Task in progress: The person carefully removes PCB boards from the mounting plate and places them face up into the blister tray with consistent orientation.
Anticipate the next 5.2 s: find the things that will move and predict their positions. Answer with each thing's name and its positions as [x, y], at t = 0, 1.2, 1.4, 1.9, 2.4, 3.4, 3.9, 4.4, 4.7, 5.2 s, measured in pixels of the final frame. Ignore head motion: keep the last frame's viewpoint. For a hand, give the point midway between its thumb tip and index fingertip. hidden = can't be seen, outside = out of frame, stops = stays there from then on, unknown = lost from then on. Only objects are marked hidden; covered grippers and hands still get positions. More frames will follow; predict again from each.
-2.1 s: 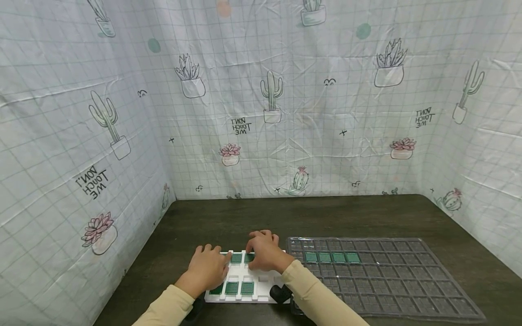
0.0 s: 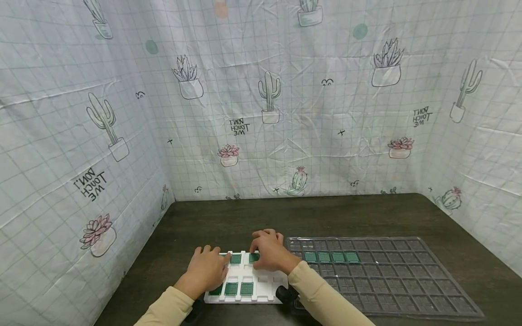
small green square PCB: [254, 257] [269, 257] [273, 256] [278, 256] [285, 256] [301, 256] [307, 255] [317, 254] [324, 254] [337, 253]
right hand: [256, 261] [271, 261] [274, 261] [280, 261] [286, 261] [303, 261] [308, 260] [320, 257] [326, 258] [339, 258]

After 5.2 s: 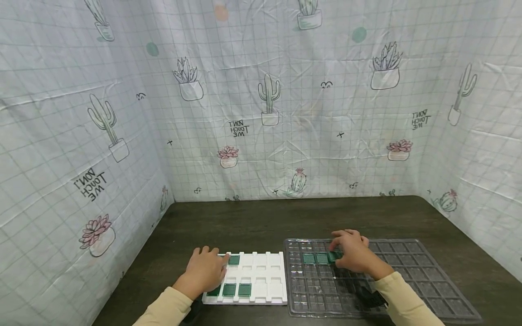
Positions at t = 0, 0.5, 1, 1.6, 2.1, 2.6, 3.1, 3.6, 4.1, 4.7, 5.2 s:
small green square PCB: [335, 254] [345, 255] [354, 256] [361, 256] stops
right hand: [337, 260] [346, 259] [356, 259] [364, 259] [366, 260] [367, 260] [364, 261] [352, 264] [341, 268] [328, 269] [312, 273]

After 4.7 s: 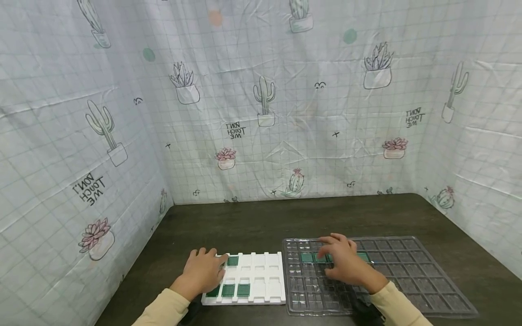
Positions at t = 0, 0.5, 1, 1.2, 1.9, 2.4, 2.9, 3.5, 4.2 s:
right hand: [325, 267] [309, 272] [290, 278] [280, 281] [261, 287] [253, 289] [247, 291] stops

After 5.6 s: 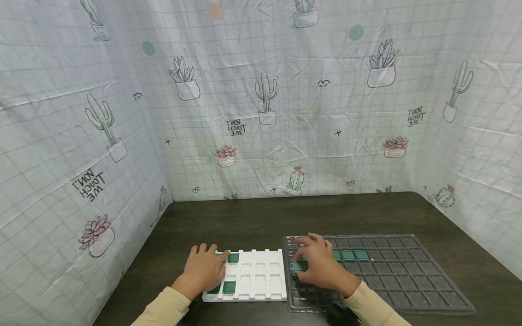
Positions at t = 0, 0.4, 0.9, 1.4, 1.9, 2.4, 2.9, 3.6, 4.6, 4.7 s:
small green square PCB: [298, 266] [308, 265] [311, 268] [313, 266] [311, 265] [312, 264] [311, 265] stops
left hand: [232, 261] [230, 261] [225, 264] [222, 264] stops
right hand: [299, 270] [308, 269] [312, 272] [314, 269] [311, 269] [312, 268] [310, 268] [305, 267] [265, 261] [262, 261]

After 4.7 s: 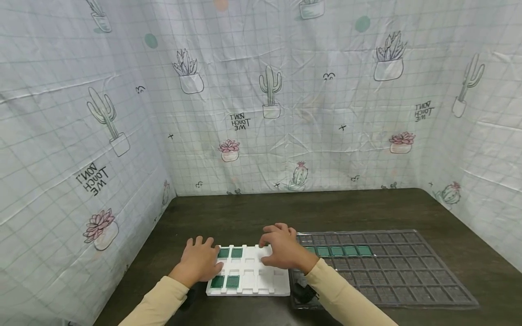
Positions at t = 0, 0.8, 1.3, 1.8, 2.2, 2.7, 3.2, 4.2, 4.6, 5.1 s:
small green square PCB: [237, 253] [237, 253] [237, 253] [237, 253] [237, 253] [236, 252] [237, 252] [242, 252] [247, 252] [253, 252]
right hand: [265, 256] [253, 255] [247, 255] [242, 255] [239, 254] [239, 255] [239, 255] [245, 255] [249, 255] [255, 255]

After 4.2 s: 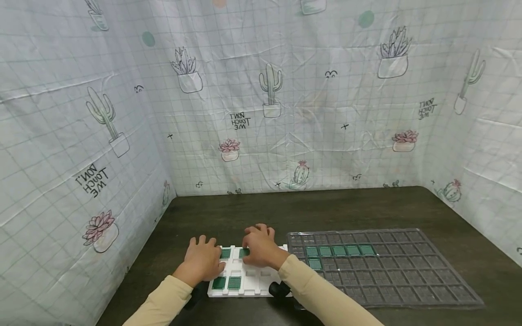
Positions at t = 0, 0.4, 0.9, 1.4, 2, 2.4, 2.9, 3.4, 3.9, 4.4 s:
small green square PCB: [244, 253] [249, 253] [255, 253] [257, 256] [269, 260] [277, 261] [286, 261] [297, 262] [308, 260] [324, 260]
right hand: [247, 255] [251, 255] [257, 256] [259, 259] [272, 262] [278, 265] [287, 265] [299, 265] [309, 264] [323, 265]

